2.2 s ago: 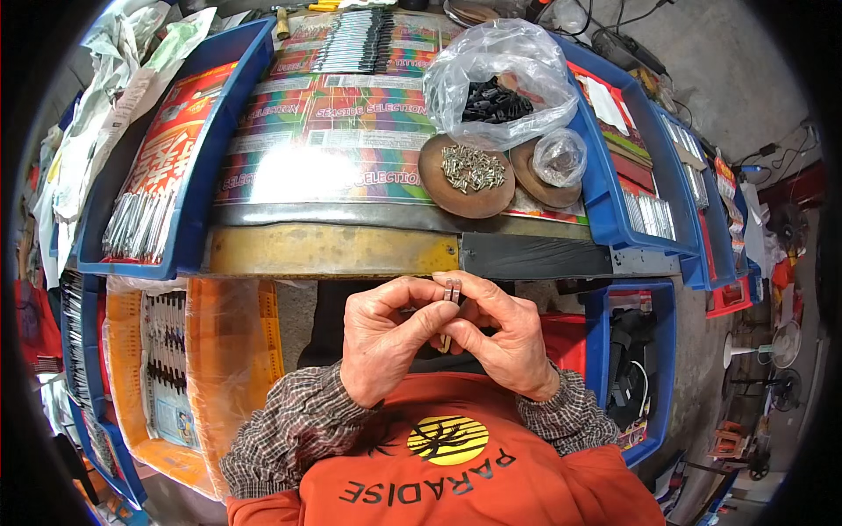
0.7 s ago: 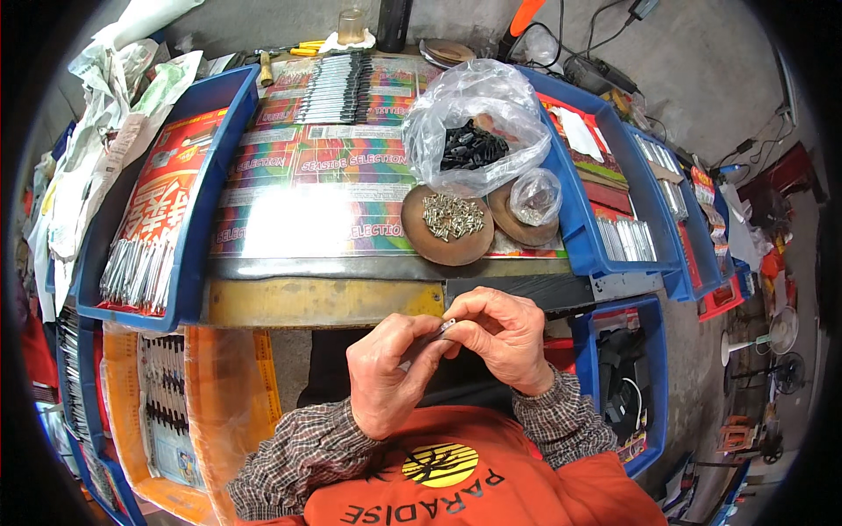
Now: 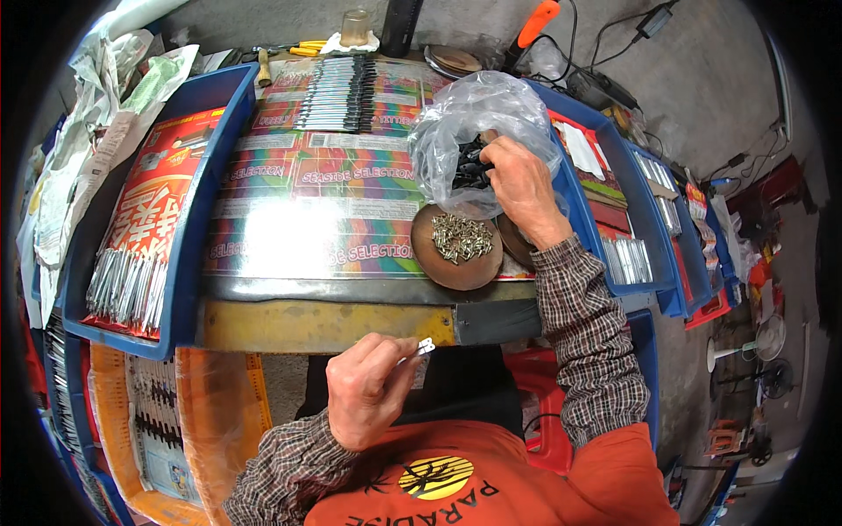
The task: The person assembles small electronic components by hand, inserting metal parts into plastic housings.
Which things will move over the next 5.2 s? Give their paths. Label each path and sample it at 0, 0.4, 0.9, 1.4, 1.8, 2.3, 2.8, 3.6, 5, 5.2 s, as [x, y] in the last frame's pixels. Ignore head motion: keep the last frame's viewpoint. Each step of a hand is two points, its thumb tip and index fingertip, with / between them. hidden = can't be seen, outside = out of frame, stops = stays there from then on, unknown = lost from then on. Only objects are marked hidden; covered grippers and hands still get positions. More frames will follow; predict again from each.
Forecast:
pair of silver metal legs: [418, 350] [415, 347] [413, 351] [417, 362] [435, 378] [441, 384] [439, 398] [434, 410] [437, 414] [439, 406]
black plastic housing: hidden hidden hidden [488, 274] [471, 354] [475, 366] [461, 387] [448, 406] [449, 412] [451, 404]
left hand: [411, 359]/[412, 349] [408, 357]/[408, 346] [406, 360]/[406, 350] [410, 369]/[413, 359] [434, 383]/[434, 371] [438, 391]/[441, 380] [441, 400]/[448, 388] [427, 418]/[433, 406] [432, 421]/[436, 409] [431, 414]/[435, 400]
right hand: [492, 163]/[488, 159] [491, 162]/[489, 163] [489, 164]/[489, 151] [491, 274]/[484, 265] [486, 351]/[476, 339] [491, 360]/[478, 350] [479, 374]/[463, 371] [447, 411]/[444, 398] [449, 417]/[444, 404] [453, 409]/[452, 388]

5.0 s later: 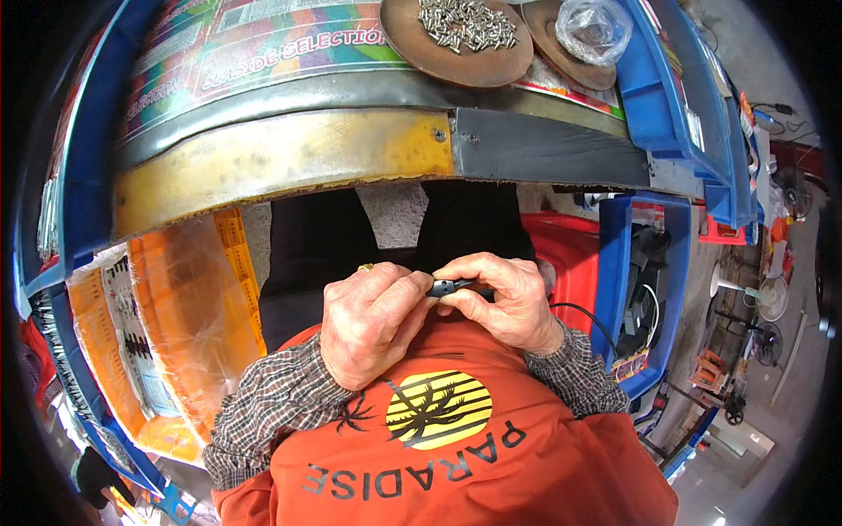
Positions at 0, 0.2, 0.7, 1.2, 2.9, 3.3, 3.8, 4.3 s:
pair of silver metal legs: [428, 289] [430, 279] [391, 231] [381, 229] hidden hidden hidden hidden
black plastic housing: [445, 287] [448, 276] [412, 223] [402, 223] [418, 256] [419, 253] [425, 248] [434, 247]
small metal screw: hidden hidden hidden hidden hidden [421, 223] [424, 225] [432, 238]
left hand: [421, 299]/[426, 284] [419, 289]/[424, 271] [383, 243]/[387, 222] [373, 240]/[375, 219] [392, 271]/[400, 247] [393, 261]/[403, 239] [401, 257]/[413, 235] [409, 263]/[422, 242]
right hand: [445, 295]/[438, 275] [449, 285]/[449, 252] [493, 110]/[504, 73] [461, 117]/[478, 61] [442, 269]/[433, 231] [430, 261]/[427, 226] [437, 255]/[437, 220] [438, 244]/[429, 237]

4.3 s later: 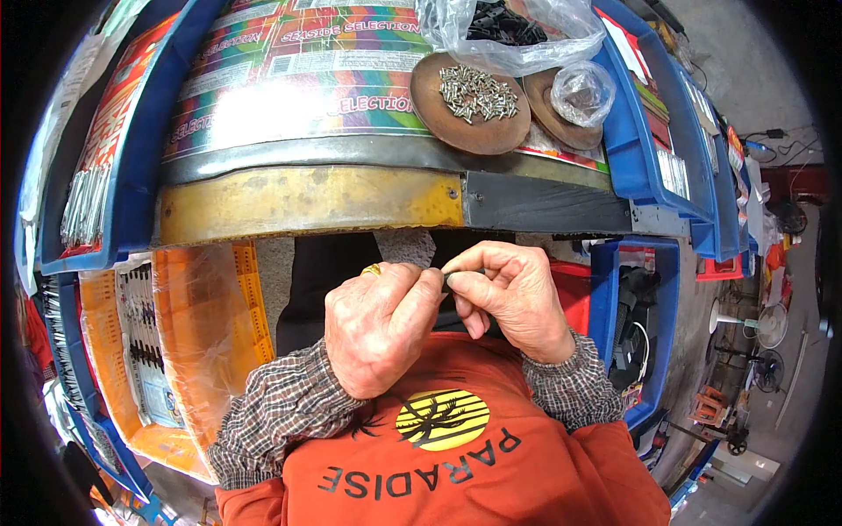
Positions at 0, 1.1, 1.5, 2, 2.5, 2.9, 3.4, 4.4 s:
black plastic housing: [445, 283] [442, 281] [439, 282] [426, 262] [412, 240] [409, 241] [416, 248] [429, 271]
small metal screw: hidden hidden hidden hidden hidden [470, 132] [480, 163] hidden
left hand: [422, 295]/[436, 277] [417, 296]/[432, 274] [416, 296]/[430, 267] [414, 282]/[424, 261] [389, 258]/[392, 240] [386, 258]/[391, 240] [394, 265]/[397, 251] [412, 287]/[416, 267]
right hand: [448, 280]/[441, 274] [443, 274]/[437, 273] [438, 276]/[434, 268] [438, 261]/[434, 258] [470, 165]/[482, 118] [467, 165]/[478, 131] [488, 167]/[494, 158] [451, 289]/[445, 259]

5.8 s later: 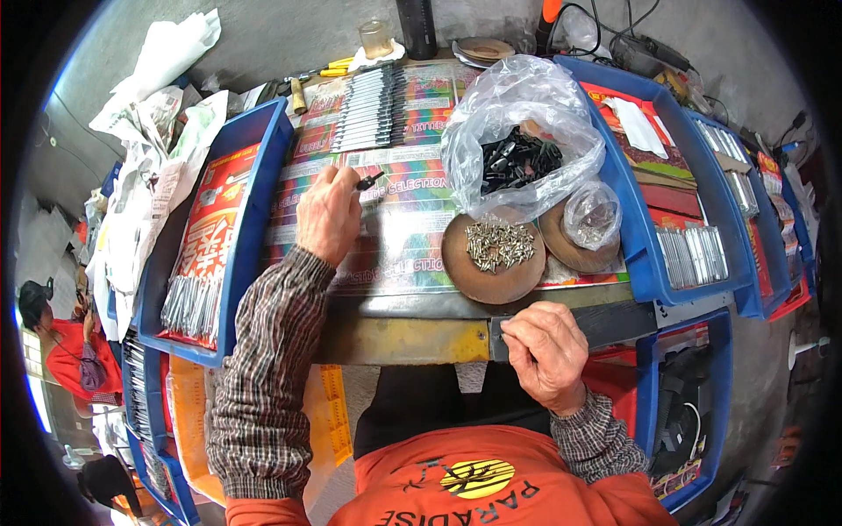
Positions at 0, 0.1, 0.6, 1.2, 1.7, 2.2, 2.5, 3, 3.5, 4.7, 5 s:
pair of silver metal legs: [354, 187] [358, 175] [363, 152] [353, 154] stops
black plastic housing: [367, 181] [371, 170] [380, 153] stops
pointed silver metal leg: hidden hidden hidden hidden hidden hidden hidden hidden hidden [452, 378] [468, 394]
silver metal leg: hidden hidden hidden hidden hidden hidden hidden hidden hidden [672, 292] [551, 376]
left hand: [352, 195]/[353, 182] [355, 181]/[358, 168] [359, 161]/[367, 152] [363, 168]/[370, 155] [234, 271]/[236, 261] [206, 299]/[203, 295] [194, 294]/[187, 291] [184, 289]/[178, 280] [181, 285]/[175, 268] [454, 371]/[456, 358] [473, 392]/[473, 381]
right hand: [508, 333]/[509, 321] [507, 338]/[509, 324] [508, 351]/[504, 334] [504, 354]/[500, 339] [521, 329]/[519, 323] [524, 325]/[523, 320] [537, 331]/[535, 327] [689, 245]/[693, 241] [655, 228]/[651, 217] [658, 295]/[663, 290] [539, 392]/[537, 363]

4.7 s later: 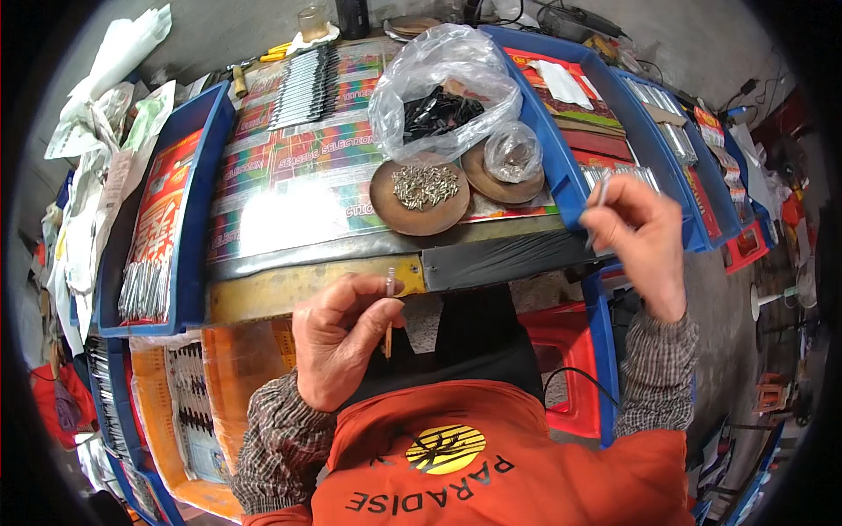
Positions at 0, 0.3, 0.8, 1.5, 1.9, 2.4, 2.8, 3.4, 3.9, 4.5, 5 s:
pointed silver metal leg: [389, 310] [409, 326] [420, 328] [421, 330] [420, 324] [428, 343] [422, 306] [401, 295] [396, 293] [397, 296] [411, 313]
silver metal leg: [599, 208] [489, 300] [430, 323] [429, 324] [427, 319] [435, 343] [426, 309] [404, 300] [398, 298] [400, 302] [414, 319]
left hand: [390, 303]/[392, 291] [412, 322]/[412, 313] [421, 327]/[421, 320] [419, 330]/[426, 323] [419, 324]/[423, 321] [425, 356]/[432, 349] [420, 320]/[413, 304] [392, 310]/[388, 298] [388, 308]/[383, 296] [388, 312]/[386, 302] [397, 329]/[399, 316]
right hand: [584, 212]/[589, 207] [480, 318]/[473, 288] [420, 345]/[410, 297] [421, 347]/[412, 298] [418, 344]/[409, 292] [433, 345]/[429, 333] [424, 313]/[424, 296] [446, 156]/[448, 150] [437, 121]/[427, 117] [449, 122]/[439, 110] [444, 299]/[447, 275]

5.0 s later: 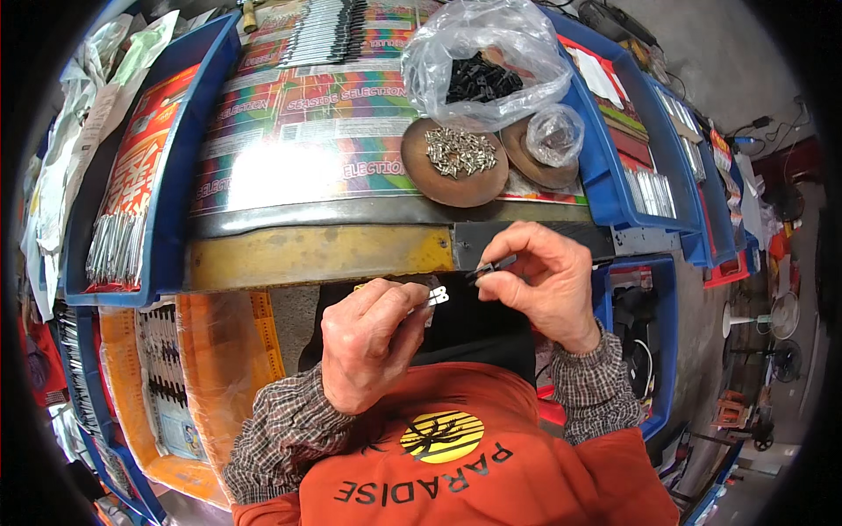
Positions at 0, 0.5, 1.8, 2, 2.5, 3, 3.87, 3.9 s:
pointed silver metal leg: [435, 293] [452, 308] [437, 343] [438, 347] [440, 357] stops
silver metal leg: [438, 300] [454, 314] [439, 346] [441, 351] [441, 360] stops
black plastic housing: [488, 270] [472, 294] [452, 336] [453, 343] [455, 355] [456, 365] stops
left hand: [415, 309]/[423, 296] [431, 322]/[440, 310] [428, 350]/[432, 339] [433, 355]/[437, 344] [436, 366]/[438, 352] [438, 375]/[441, 362] stops
right hand: [477, 281]/[482, 255] [480, 299]/[472, 281] [455, 347]/[447, 330] [453, 351]/[448, 333] [454, 360]/[451, 346] [454, 369]/[453, 358] stops

